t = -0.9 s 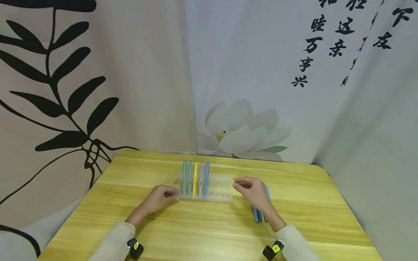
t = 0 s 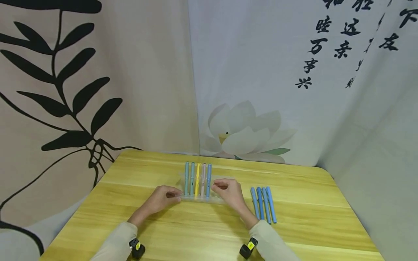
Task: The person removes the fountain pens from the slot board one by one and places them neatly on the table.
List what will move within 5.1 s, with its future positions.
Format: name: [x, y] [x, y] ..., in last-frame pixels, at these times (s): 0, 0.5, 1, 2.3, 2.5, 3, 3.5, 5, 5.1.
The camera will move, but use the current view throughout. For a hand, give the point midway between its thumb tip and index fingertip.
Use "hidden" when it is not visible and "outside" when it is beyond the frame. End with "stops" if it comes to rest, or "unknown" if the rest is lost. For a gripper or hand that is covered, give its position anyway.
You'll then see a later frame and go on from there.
blue fountain pen: [209, 181] [209, 181] [208, 181] [213, 176] [215, 176] [226, 178] [239, 178] [279, 193] [281, 194]
right hand: [208, 184] [205, 184] [204, 185] [208, 179] [210, 180] [221, 180] [234, 182] [275, 195] [275, 196]

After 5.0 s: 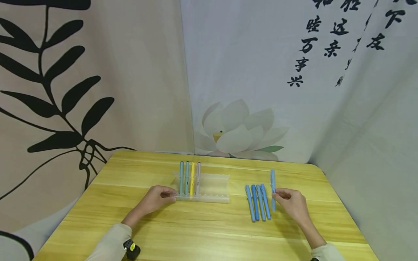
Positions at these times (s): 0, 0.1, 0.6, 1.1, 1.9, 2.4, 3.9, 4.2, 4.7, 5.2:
blue fountain pen: [273, 190] [274, 191] [274, 198] [273, 202] [270, 204] stops
right hand: [269, 192] [269, 193] [270, 200] [269, 201] [269, 196] [252, 185] [203, 184] [198, 184] [193, 184] [193, 185]

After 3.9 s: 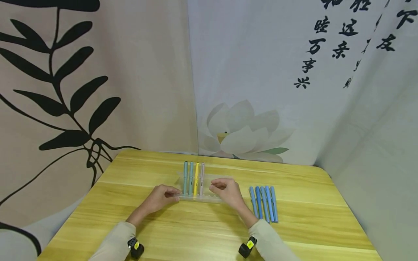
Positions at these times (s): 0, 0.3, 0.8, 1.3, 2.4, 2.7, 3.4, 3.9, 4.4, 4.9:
pale pink fountain pen: [202, 180] [202, 180] [202, 180] [202, 180] [207, 176] [212, 177] [230, 179] [247, 181] [261, 184] [274, 188]
right hand: [207, 185] [202, 184] [197, 184] [197, 186] [202, 180] [207, 181] [225, 183] [241, 184] [256, 187] [269, 190]

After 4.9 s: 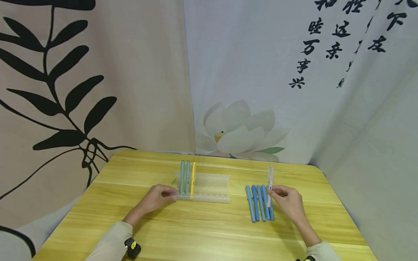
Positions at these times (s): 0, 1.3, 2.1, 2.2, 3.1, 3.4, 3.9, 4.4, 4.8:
pale pink fountain pen: [270, 186] [278, 199] [277, 202] stops
right hand: [265, 189] [275, 202] [273, 203] [273, 203] [265, 190] [253, 185] [233, 182] [216, 182] [204, 183]

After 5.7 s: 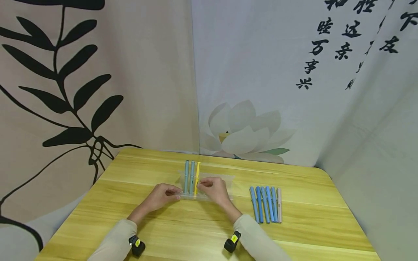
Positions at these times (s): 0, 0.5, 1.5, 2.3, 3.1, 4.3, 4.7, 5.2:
yellow fountain pen: [197, 179] [197, 179] [203, 175] [221, 175] [248, 177] [282, 189] [287, 196] [288, 203]
right hand: [194, 183] [191, 183] [198, 178] [216, 178] [243, 181] [277, 192] [282, 198] [284, 204]

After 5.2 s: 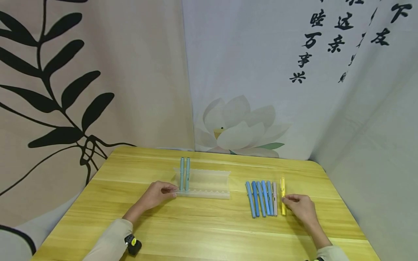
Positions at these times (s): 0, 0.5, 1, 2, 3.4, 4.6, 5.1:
right hand: [279, 198] [279, 200] [279, 200] [244, 182] [189, 180] [183, 180] [186, 173]

